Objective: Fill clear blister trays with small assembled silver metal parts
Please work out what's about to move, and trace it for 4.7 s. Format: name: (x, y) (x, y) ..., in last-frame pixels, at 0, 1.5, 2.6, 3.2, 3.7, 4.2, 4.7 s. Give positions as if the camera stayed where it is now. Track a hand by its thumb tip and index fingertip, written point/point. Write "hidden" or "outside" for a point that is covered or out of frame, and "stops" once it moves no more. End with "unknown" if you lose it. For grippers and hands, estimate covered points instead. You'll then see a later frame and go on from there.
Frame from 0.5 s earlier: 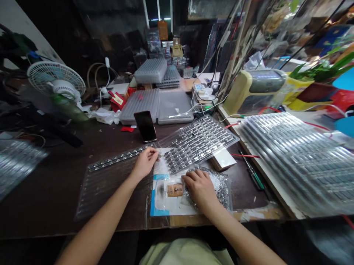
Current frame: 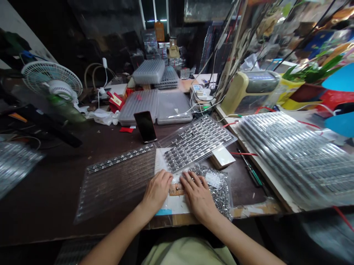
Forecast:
small silver metal part: (171, 177) (180, 178) (165, 191) (167, 194) (177, 188) (173, 183) (170, 182)
left hand: (171, 177)/(173, 179) (181, 182)/(183, 173) (165, 192)/(168, 185) (169, 195)/(170, 192) (177, 188)/(180, 185) (172, 184)/(175, 183) (170, 182)/(173, 181)
right hand: (185, 188)/(180, 177) (190, 176)/(189, 175) (187, 175)/(183, 173) (186, 182)/(183, 182) (186, 183)/(184, 184) (181, 186)/(180, 187) (178, 187)/(175, 184)

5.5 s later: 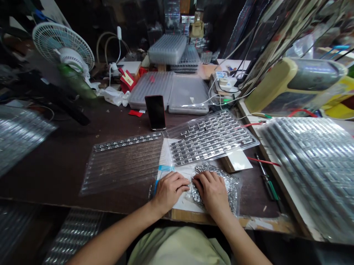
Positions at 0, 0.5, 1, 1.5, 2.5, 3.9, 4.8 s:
small silver metal part: (189, 184) (159, 139) hidden hidden hidden hidden hidden
small silver metal part: hidden hidden hidden (185, 131) (180, 183) (175, 177) (188, 184)
left hand: (189, 186)/(191, 183) (167, 140)/(166, 140) (158, 136)/(159, 136) (184, 130)/(183, 132) (179, 183)/(182, 180) (178, 178)/(180, 176) (188, 187)/(191, 186)

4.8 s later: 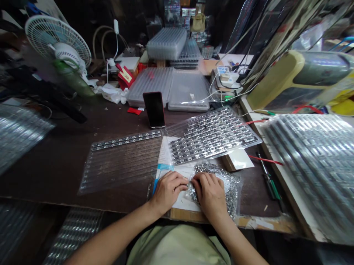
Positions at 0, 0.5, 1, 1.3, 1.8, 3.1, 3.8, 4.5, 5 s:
small silver metal part: (187, 183) (143, 142) (141, 142) (141, 142) (141, 142) (141, 142) (141, 142) (141, 142) hidden
small silver metal part: hidden hidden (171, 139) (163, 171) (173, 178) (176, 179) (188, 183) (187, 183) (149, 143)
left hand: (187, 186)/(191, 186) (147, 139)/(148, 138) (172, 141)/(172, 141) (163, 170)/(167, 167) (174, 179)/(177, 176) (176, 179)/(179, 177) (187, 185)/(190, 182) (187, 185)/(189, 183) (158, 144)/(158, 143)
right hand: (195, 179)/(195, 180) (194, 182)/(191, 180) (189, 183)/(189, 183) (181, 182)/(179, 182) (200, 177)/(198, 174) (181, 182)/(181, 182) (192, 184)/(193, 186) (195, 183)/(193, 183) (187, 183)/(186, 184)

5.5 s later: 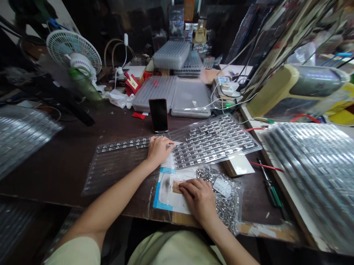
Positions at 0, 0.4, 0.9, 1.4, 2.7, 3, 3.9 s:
small silver metal part: (173, 144) (167, 157) (178, 183) (183, 187) (176, 180) (189, 185) (169, 162)
left hand: (173, 145)/(173, 146) (166, 158)/(170, 155) (178, 184)/(181, 182) (182, 187)/(185, 184) (177, 180)/(180, 178) (187, 185)/(190, 182) (174, 163)/(176, 161)
right hand: (182, 186)/(180, 185) (198, 183)/(194, 178) (198, 186)/(197, 187) (203, 185)/(199, 185) (195, 189)/(190, 184) (194, 188)/(192, 187) (201, 187)/(194, 181)

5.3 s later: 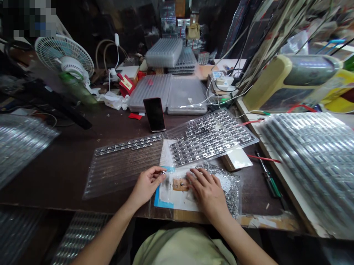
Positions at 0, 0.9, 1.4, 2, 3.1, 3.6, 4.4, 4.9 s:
small silver metal part: (163, 173) (183, 185) (183, 185) (178, 179) (189, 185) (171, 163) hidden hidden
small silver metal part: hidden hidden hidden hidden hidden hidden (177, 137) (170, 171)
left hand: (166, 175)/(167, 171) (181, 184)/(186, 181) (181, 184)/(186, 182) (176, 179)/(180, 177) (188, 185)/(192, 183) (174, 163)/(177, 161) (179, 138)/(178, 138) (172, 172)/(175, 169)
right hand: (189, 184)/(186, 175) (202, 183)/(197, 180) (200, 184)/(195, 181) (182, 183)/(179, 180) (199, 186)/(195, 185) (201, 185)/(195, 182) (183, 184)/(179, 180) (199, 187)/(196, 186)

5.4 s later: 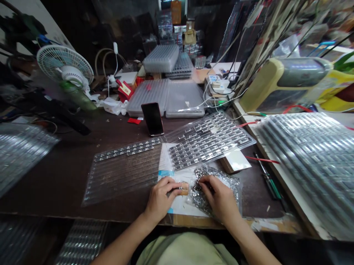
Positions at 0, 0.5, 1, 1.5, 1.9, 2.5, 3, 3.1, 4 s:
small silver metal part: (180, 188) (179, 185) (175, 182) (174, 180) (189, 189) (185, 185) (149, 148) hidden hidden
left hand: (180, 189)/(183, 185) (177, 185)/(180, 183) (174, 182)/(177, 180) (175, 180)/(177, 179) (188, 189)/(191, 186) (182, 180)/(185, 179) (156, 146)/(156, 145) (161, 147)/(162, 147) (176, 184)/(179, 182)
right hand: (203, 182)/(200, 182) (186, 186)/(186, 187) (182, 187)/(178, 183) (199, 188)/(194, 186) (203, 184)/(198, 183) (194, 186)/(193, 187) (181, 187)/(178, 187) (180, 187)/(177, 187) (200, 185)/(197, 184)

